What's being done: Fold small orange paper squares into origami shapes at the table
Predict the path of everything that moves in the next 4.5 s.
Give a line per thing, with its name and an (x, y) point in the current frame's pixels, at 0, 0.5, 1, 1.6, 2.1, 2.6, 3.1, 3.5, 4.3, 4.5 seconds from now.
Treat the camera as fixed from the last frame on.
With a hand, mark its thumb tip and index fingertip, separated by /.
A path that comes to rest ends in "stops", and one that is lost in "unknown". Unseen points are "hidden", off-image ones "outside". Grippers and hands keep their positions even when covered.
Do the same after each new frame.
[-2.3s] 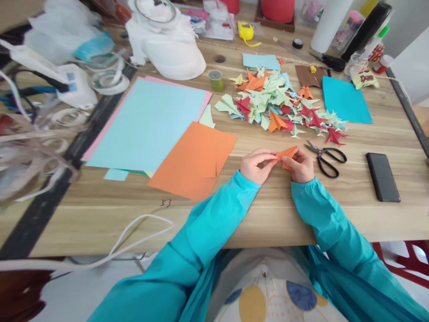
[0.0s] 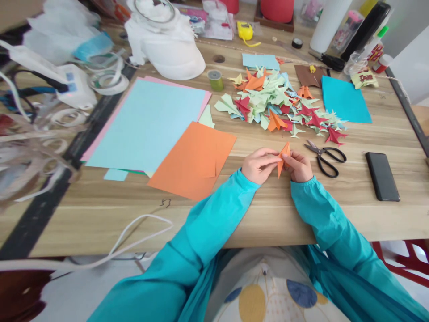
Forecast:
left hand: (278, 163)/(283, 161) (280, 161)/(278, 160) (279, 161)/(269, 155) (271, 148)/(274, 154) (278, 159)/(274, 157) (278, 159)/(274, 154) (282, 160)/(275, 155) (282, 165)/(275, 155) (285, 163)/(281, 164) (284, 165)/(279, 168)
right hand: (282, 154)/(281, 160) (280, 158)/(279, 161) (276, 163)/(278, 164) (275, 163)/(279, 164) (275, 162)/(276, 164) (272, 167)/(275, 168) (278, 159)/(278, 163) stops

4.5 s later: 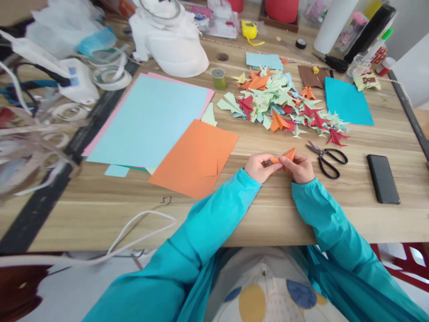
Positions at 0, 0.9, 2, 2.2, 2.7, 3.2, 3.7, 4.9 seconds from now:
left hand: (286, 165)/(281, 168) (281, 156)/(278, 164) (281, 159)/(281, 152) (280, 160)/(281, 160) (282, 161)/(282, 158) (281, 159)/(276, 148) (280, 157)/(275, 149) (274, 161)/(276, 159)
right hand: (281, 158)/(281, 162) (288, 152)/(282, 160) (283, 156)/(282, 158) (283, 155)/(282, 158) (282, 156)/(281, 157) (280, 159)/(280, 159) (279, 160)/(279, 159) (277, 164)/(278, 162)

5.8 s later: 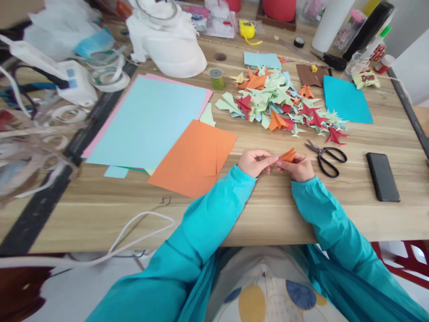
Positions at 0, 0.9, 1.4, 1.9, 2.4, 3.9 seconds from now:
left hand: (281, 158)/(276, 162) (278, 154)/(276, 163) (279, 161)/(275, 163) (284, 165)/(279, 165) (284, 167)/(279, 166) (276, 153)/(274, 159)

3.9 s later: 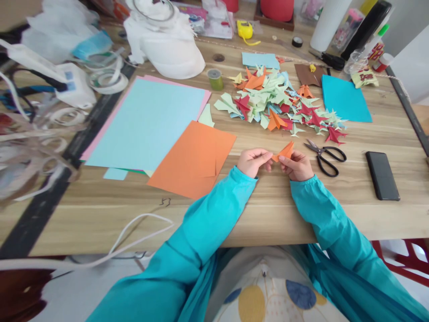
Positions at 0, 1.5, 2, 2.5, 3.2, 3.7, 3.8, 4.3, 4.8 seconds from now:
small orange origami piece: (285, 152) (276, 150) (277, 148) (278, 144) (279, 140) (278, 139) (278, 140) (276, 140) (276, 148)
left hand: (275, 153)/(273, 159) (278, 157)/(274, 157) (278, 155)/(271, 148) (277, 153)/(268, 146) (271, 143)/(269, 137) (274, 147)/(271, 140) (274, 148)/(272, 141) (273, 148)/(272, 142) (276, 152)/(272, 138)
right hand: (279, 157)/(281, 157) (277, 158)/(279, 157) (281, 154)/(280, 154) (281, 152)/(284, 145) (291, 142)/(286, 141) (292, 142)/(286, 141) (291, 142)/(285, 141) (283, 149)/(279, 139) (279, 153)/(281, 149)

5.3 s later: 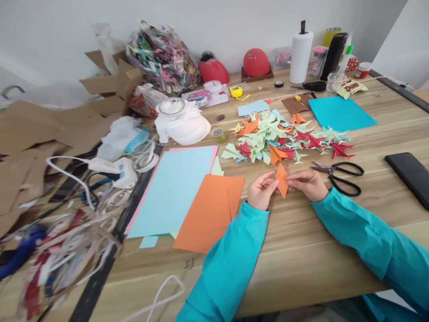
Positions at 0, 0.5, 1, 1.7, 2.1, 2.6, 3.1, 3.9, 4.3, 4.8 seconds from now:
small orange origami piece: (282, 180) (280, 188) (283, 189) (280, 178) (281, 177) (277, 173) (276, 173) (273, 173) stops
black scissors: (337, 175) (337, 175) (337, 175) (337, 175) (337, 175) (337, 175) (334, 172) (325, 190) (308, 194) (306, 204)
left hand: (280, 181)/(275, 172) (277, 182)/(275, 173) (274, 179)/(277, 173) (278, 181)/(272, 172) (279, 181)/(277, 179) (277, 178)/(274, 173) (279, 179)/(274, 173) (276, 177)/(271, 172) stops
right hand: (288, 183)/(285, 179) (289, 183)/(284, 181) (286, 184)/(292, 182) (284, 188)/(285, 183) (284, 190)/(281, 188) (283, 191)/(281, 188) (347, 178)/(341, 167) (326, 195)/(327, 178) (304, 193)/(295, 186) (299, 202)/(292, 198)

